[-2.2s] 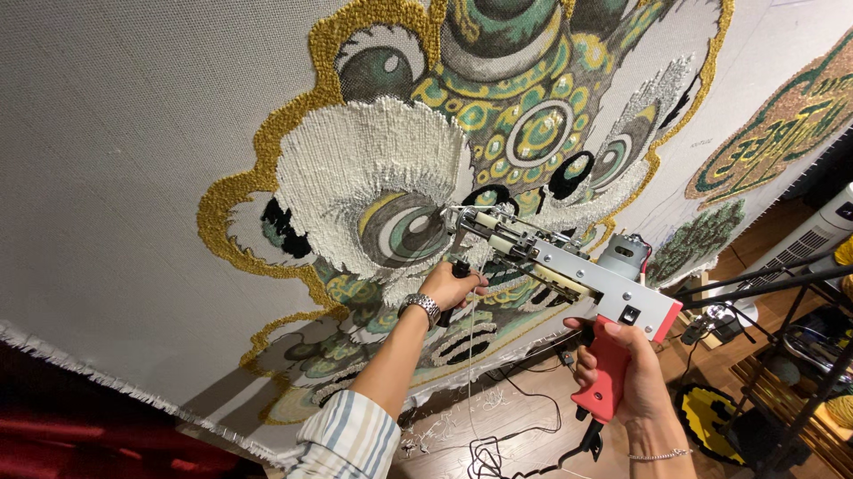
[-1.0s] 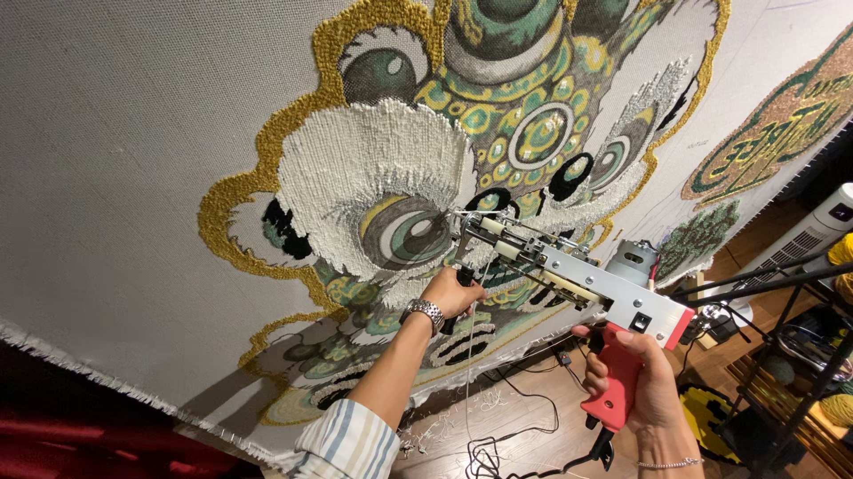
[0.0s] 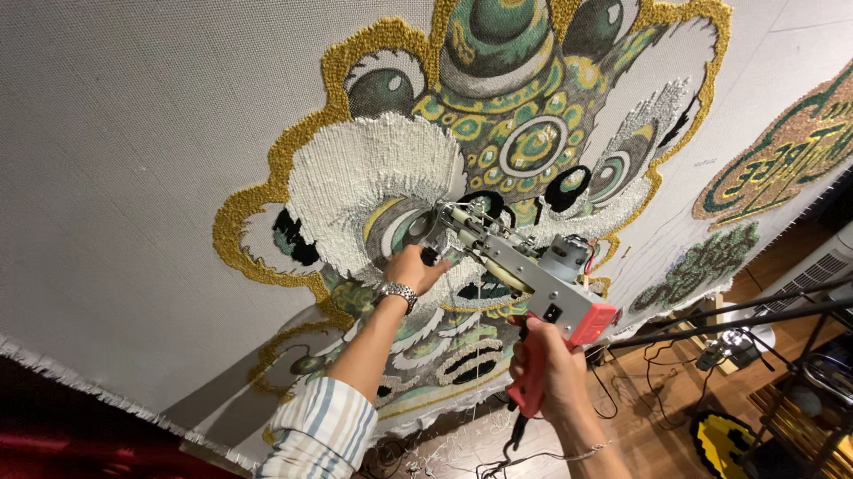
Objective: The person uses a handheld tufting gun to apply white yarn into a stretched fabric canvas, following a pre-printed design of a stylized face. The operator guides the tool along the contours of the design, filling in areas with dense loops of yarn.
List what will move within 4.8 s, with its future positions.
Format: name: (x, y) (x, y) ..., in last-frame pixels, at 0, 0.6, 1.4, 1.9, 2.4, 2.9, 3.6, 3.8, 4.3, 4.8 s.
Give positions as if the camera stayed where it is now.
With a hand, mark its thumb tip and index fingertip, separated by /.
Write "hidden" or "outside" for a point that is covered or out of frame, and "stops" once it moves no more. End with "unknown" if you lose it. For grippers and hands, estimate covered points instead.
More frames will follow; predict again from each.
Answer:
tufting gun with red handle: (536, 283) (533, 284) (538, 281) (528, 278) (525, 279) (527, 274) (530, 263) (531, 256) (533, 245) (539, 242)
left hand: (450, 263)/(428, 270) (432, 257)/(422, 253) (437, 249)/(425, 254) (441, 243)/(431, 254) (441, 240)/(431, 250) (441, 236)/(429, 244) (440, 223)/(428, 227) (438, 221)/(425, 227) (440, 213)/(426, 222) (444, 204)/(429, 209)
right hand: (536, 321)/(521, 324) (528, 321)/(507, 331) (535, 320)/(513, 329) (524, 324)/(520, 335) (519, 328)/(522, 341) (521, 326)/(524, 340) (526, 311)/(528, 328) (527, 306)/(528, 319) (530, 298)/(531, 305) (534, 294)/(537, 308)

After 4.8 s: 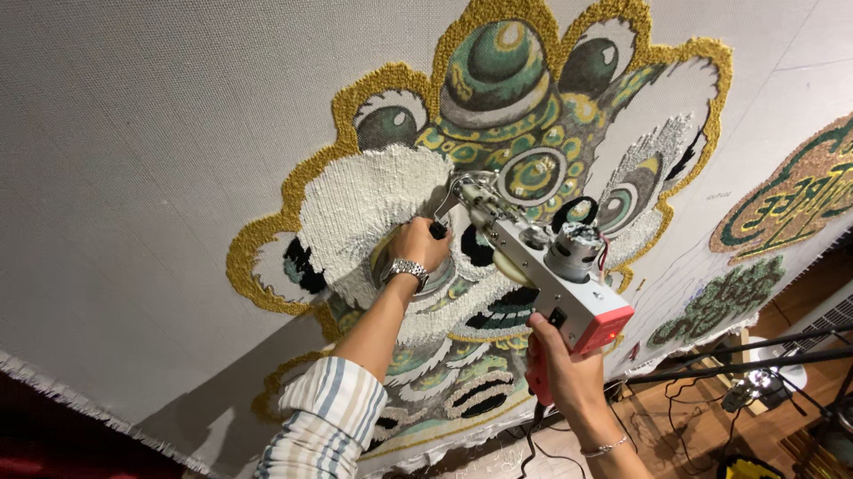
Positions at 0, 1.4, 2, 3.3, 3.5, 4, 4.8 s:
tufting gun with red handle: (541, 269) (623, 297) (636, 332) (606, 337) (601, 333) (591, 319) (528, 300)
left hand: (452, 232)/(438, 237) (529, 266)/(529, 270) (534, 303)/(536, 305) (502, 319)/(506, 325) (497, 317)/(500, 324) (489, 311)/(493, 322) (464, 269)/(453, 286)
right hand: (535, 317)/(539, 332) (646, 360)/(621, 341) (664, 400)/(635, 379) (626, 392)/(585, 390) (619, 386)/(578, 384) (607, 367)/(567, 368) (520, 338)/(513, 347)

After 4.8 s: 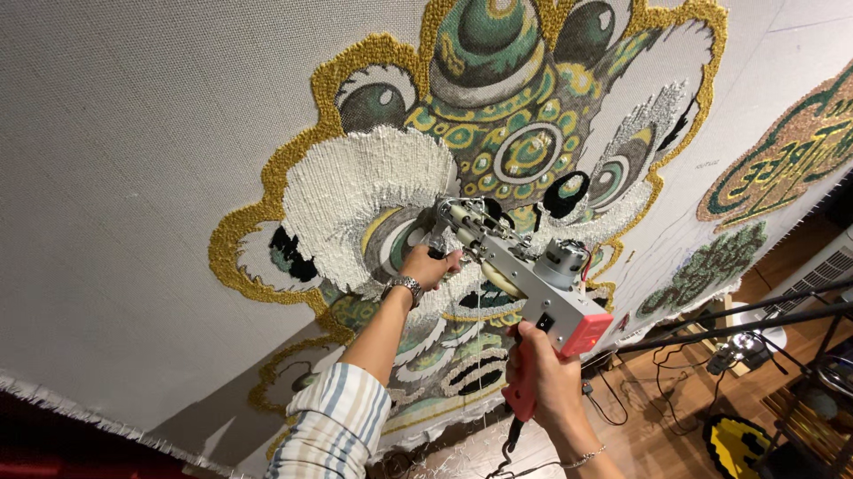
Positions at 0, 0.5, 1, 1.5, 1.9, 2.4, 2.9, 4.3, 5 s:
tufting gun with red handle: (530, 283) (531, 283) (523, 285) (521, 281) (525, 289) (627, 303) (551, 308) (564, 370) (612, 408)
left hand: (462, 252)/(450, 269) (465, 248)/(456, 268) (462, 244)/(456, 262) (462, 244)/(459, 260) (468, 255)/(451, 264) (528, 280)/(527, 290) (458, 316)/(459, 321) (464, 389)/(461, 389) (516, 427)/(517, 423)
right hand: (526, 326)/(518, 335) (525, 331)/(518, 337) (518, 339)/(522, 354) (515, 340)/(519, 355) (524, 352)/(529, 351) (658, 372)/(642, 353) (665, 302)/(597, 304) (610, 403)/(599, 399) (663, 443)/(652, 444)

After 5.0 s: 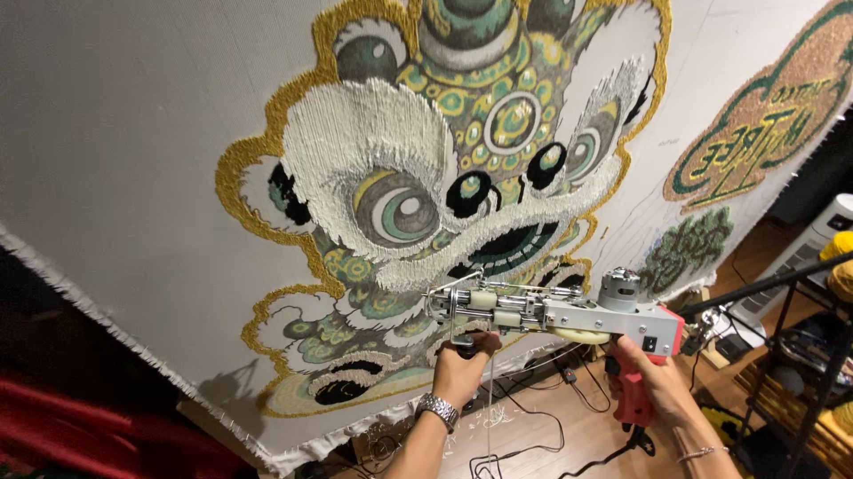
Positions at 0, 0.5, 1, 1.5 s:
tufting gun with red handle: (580, 317) (570, 330) (572, 333) (587, 342)
left hand: (496, 337)/(498, 337) (490, 350)/(491, 352) (486, 356)/(486, 340) (494, 361)/(492, 357)
right hand: (623, 341)/(616, 350) (612, 355)/(604, 364) (612, 361)/(609, 369) (628, 373)/(622, 375)

